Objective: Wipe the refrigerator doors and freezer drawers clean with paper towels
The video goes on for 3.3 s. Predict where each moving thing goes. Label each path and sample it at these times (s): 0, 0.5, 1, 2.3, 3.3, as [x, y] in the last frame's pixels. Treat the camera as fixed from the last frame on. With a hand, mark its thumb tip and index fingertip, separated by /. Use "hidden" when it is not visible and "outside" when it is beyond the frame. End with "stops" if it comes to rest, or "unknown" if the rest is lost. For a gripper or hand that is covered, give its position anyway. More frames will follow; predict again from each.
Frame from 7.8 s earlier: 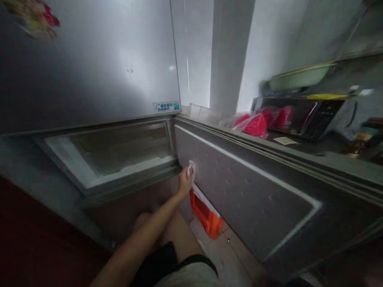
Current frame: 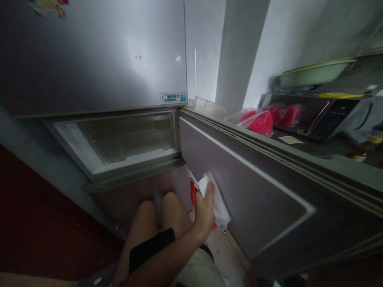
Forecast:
white paper towel: [214, 197] [225, 201] [236, 226] [333, 236] [214, 138]
left hand: [211, 181]/[210, 179] [223, 187]/[220, 185] [226, 195]/[225, 192] [288, 219]/[290, 233] [216, 136]/[218, 140]

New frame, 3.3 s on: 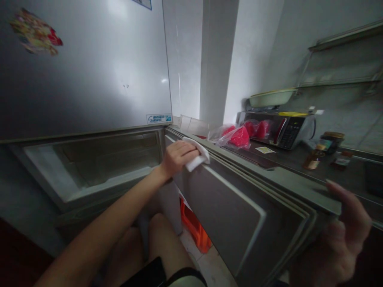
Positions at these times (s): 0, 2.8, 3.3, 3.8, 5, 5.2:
white paper towel: [196, 155] hidden hidden hidden [95, 255] [137, 214]
small silver refrigerator door: [217, 195] [114, 179] [119, 174] [117, 175] [107, 180] [107, 180]
right hand: [326, 219]/[340, 192] outside outside outside [96, 259]/[97, 247] [138, 217]/[142, 207]

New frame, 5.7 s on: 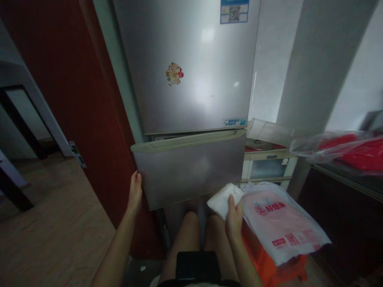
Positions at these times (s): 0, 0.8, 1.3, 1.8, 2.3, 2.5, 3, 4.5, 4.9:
white paper towel: [225, 199] [225, 165] [149, 148] [116, 167] [148, 136] [108, 163] [187, 146] [211, 161] [233, 159]
small silver refrigerator door: [193, 169] [198, 193] [196, 196] [194, 192] [190, 194] [190, 195] [188, 195] [191, 191] [191, 192]
left hand: [139, 174]/[141, 170] [138, 211]/[114, 177] [138, 201]/[134, 187] [140, 199]/[135, 186] [140, 198]/[137, 186] [140, 199]/[137, 186] [137, 199]/[128, 181] [131, 188]/[130, 178] [140, 187]/[130, 179]
right hand: [233, 195]/[231, 189] [224, 165]/[219, 170] [148, 154]/[148, 157] [114, 166]/[125, 164] [142, 140]/[153, 144] [108, 162]/[123, 161] [186, 146]/[191, 155] [213, 162]/[210, 162] [239, 154]/[236, 157]

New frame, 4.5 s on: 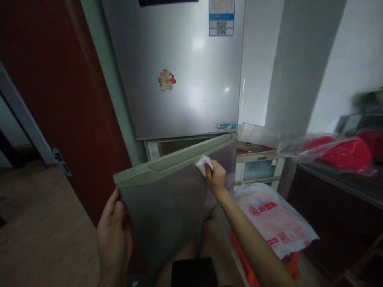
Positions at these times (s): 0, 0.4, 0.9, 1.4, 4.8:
white paper towel: [203, 165] [225, 162] [245, 145] [236, 144] [230, 179]
left hand: [121, 197]/[121, 186] [131, 195]/[120, 187] stops
right hand: [206, 166]/[203, 166] [231, 157]/[227, 160] [250, 138]/[248, 143] [237, 138]/[236, 141] [231, 174]/[232, 174]

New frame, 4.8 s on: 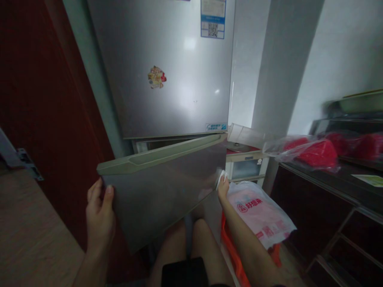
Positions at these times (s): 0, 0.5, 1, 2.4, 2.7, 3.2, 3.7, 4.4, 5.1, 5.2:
white paper towel: [220, 179] [219, 154] [220, 169] hidden [216, 173] [213, 159] [212, 185] [211, 171] [207, 165] [206, 157]
right hand: [221, 173]/[221, 173] [220, 148]/[217, 149] [218, 167]/[218, 166] unknown

